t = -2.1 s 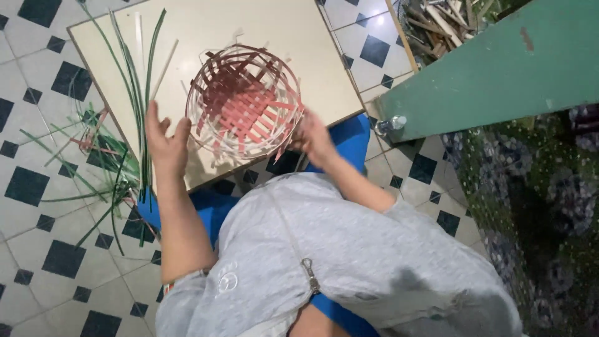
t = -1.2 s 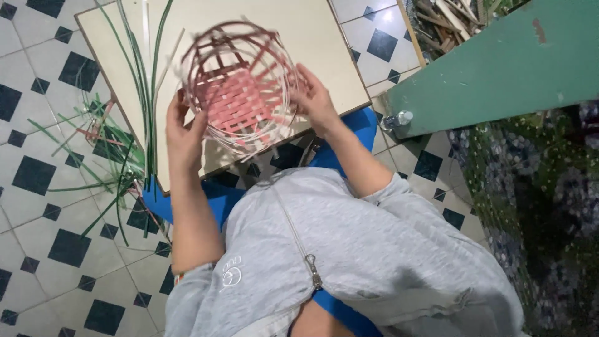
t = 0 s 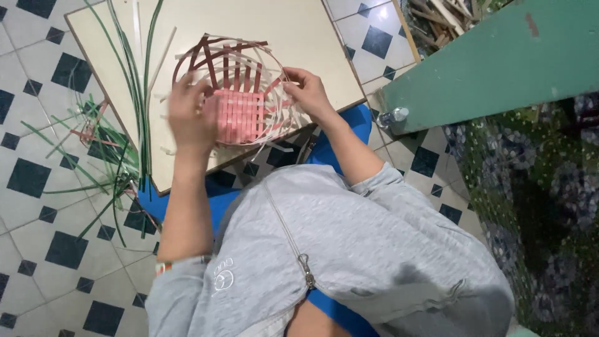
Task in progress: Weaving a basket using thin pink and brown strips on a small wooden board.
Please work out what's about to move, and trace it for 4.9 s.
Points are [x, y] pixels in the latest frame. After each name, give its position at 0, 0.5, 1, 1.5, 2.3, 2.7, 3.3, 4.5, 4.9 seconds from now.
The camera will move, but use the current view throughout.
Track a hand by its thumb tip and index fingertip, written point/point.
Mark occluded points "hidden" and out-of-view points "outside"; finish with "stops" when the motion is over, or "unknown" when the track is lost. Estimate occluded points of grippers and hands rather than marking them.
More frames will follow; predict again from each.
pink and brown woven basket: [234, 97] [237, 108] [233, 106] [233, 106] [232, 110] [230, 106] stops
left hand: [219, 93]/[210, 82] [263, 107]/[258, 102] [253, 132]/[257, 110] [266, 138]/[256, 121] [268, 128]/[255, 118] [249, 135]/[259, 107] [249, 133]/[257, 109] [238, 140]/[256, 119] [243, 137]/[247, 139]
right hand: [283, 86]/[282, 66] [283, 92]/[277, 73] [267, 70]/[276, 78] [269, 78]/[276, 85] [271, 81]/[277, 85] [266, 80]/[274, 69] [266, 74]/[278, 83] [279, 52]/[283, 85] [269, 80]/[272, 81]

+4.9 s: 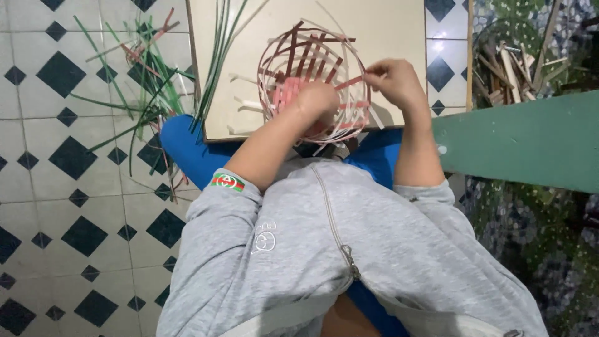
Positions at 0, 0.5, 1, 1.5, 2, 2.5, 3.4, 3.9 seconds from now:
left hand: [312, 119]/[314, 123] [331, 103]/[334, 97] [315, 66]/[318, 72] [316, 124]/[311, 111] [310, 111]/[346, 69] [326, 104]/[342, 60] [328, 116]/[327, 85] [321, 106]/[330, 84]
right hand: [364, 76]/[364, 78] [370, 96]/[367, 79] [380, 61]/[380, 50] [349, 35]/[349, 33] [343, 36]/[342, 34] [346, 38]/[344, 34] [343, 45]/[338, 40] [321, 54]/[340, 52]

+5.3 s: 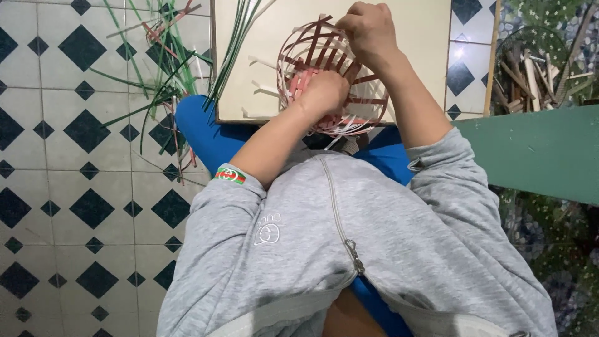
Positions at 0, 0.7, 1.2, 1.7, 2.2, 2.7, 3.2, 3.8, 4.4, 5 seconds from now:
left hand: [341, 114]/[332, 99] [331, 99]/[355, 66] [339, 106]/[346, 72] [336, 100]/[347, 86] [335, 104]/[325, 105] [336, 102]/[333, 98] [345, 91]/[338, 74] [307, 56]/[316, 31] [315, 82]/[306, 31] [324, 124]/[335, 91]
right hand: [343, 21]/[338, 27] [361, 34]/[351, 28] [347, 33]/[347, 27] [341, 37]/[337, 34] [328, 38]/[335, 38] [339, 35]/[339, 42] [338, 45]/[339, 31] [382, 93]/[388, 69] [376, 82]/[381, 58] [351, 75]/[351, 49]

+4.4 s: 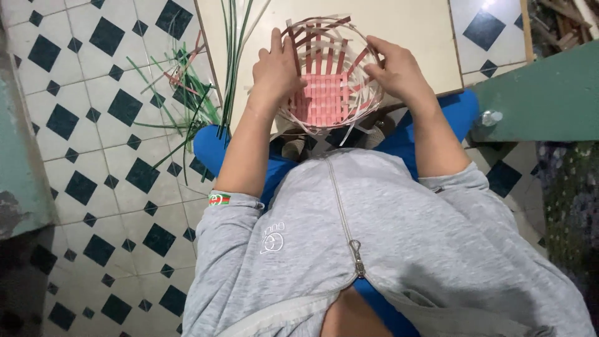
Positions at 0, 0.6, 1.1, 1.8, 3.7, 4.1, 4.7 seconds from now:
pink and brown woven basket: [328, 76] [321, 81] [318, 81] [318, 78] [320, 78] [311, 74] [325, 97]
left hand: [307, 82]/[286, 36] [326, 120]/[331, 84] [321, 116]/[329, 93] [324, 113]/[328, 105] [288, 50]/[275, 23] [257, 58]/[257, 66] [274, 92]/[269, 83]
right hand: [366, 64]/[366, 39] [343, 64]/[337, 39] [341, 51]/[338, 41] [316, 48]/[303, 34] unknown

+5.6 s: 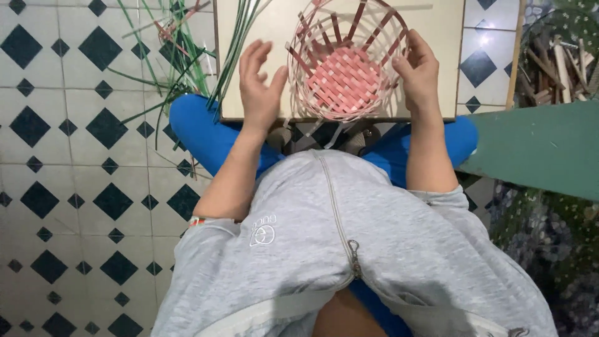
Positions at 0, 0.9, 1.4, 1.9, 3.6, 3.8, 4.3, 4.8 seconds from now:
left hand: [285, 67]/[272, 43] [337, 42]/[344, 34] [338, 58]/[350, 31] [330, 54]/[340, 40] [349, 72]/[363, 46] [360, 106]/[365, 75] [356, 106]/[364, 82] [357, 104]/[364, 85]
right hand: [395, 55]/[412, 30] [377, 29]/[377, 19] [372, 49]/[380, 30] [369, 57]/[372, 28] [416, 1]/[420, 9] [418, 14]/[415, 16] [418, 38]/[412, 36] [409, 38]/[411, 33]

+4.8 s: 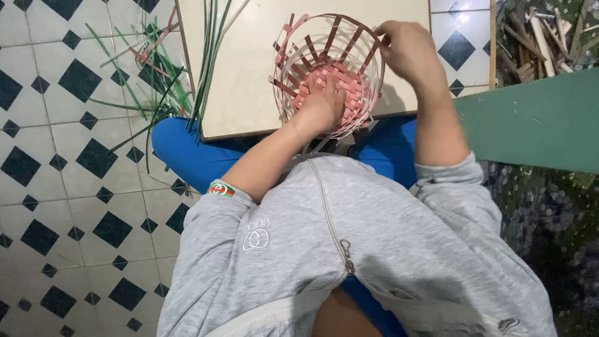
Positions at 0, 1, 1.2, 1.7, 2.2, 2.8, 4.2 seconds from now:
left hand: [336, 111]/[340, 91] [334, 108]/[340, 89] [333, 108]/[338, 89] [332, 106]/[337, 92] [331, 105]/[337, 91] [333, 107]/[338, 90] [312, 95]/[331, 41]
right hand: [376, 44]/[377, 38] [399, 67]/[397, 50] [407, 65]/[409, 49] [382, 53]/[377, 48] [379, 53]/[378, 48] [379, 59]/[375, 54] [380, 62]/[383, 46]

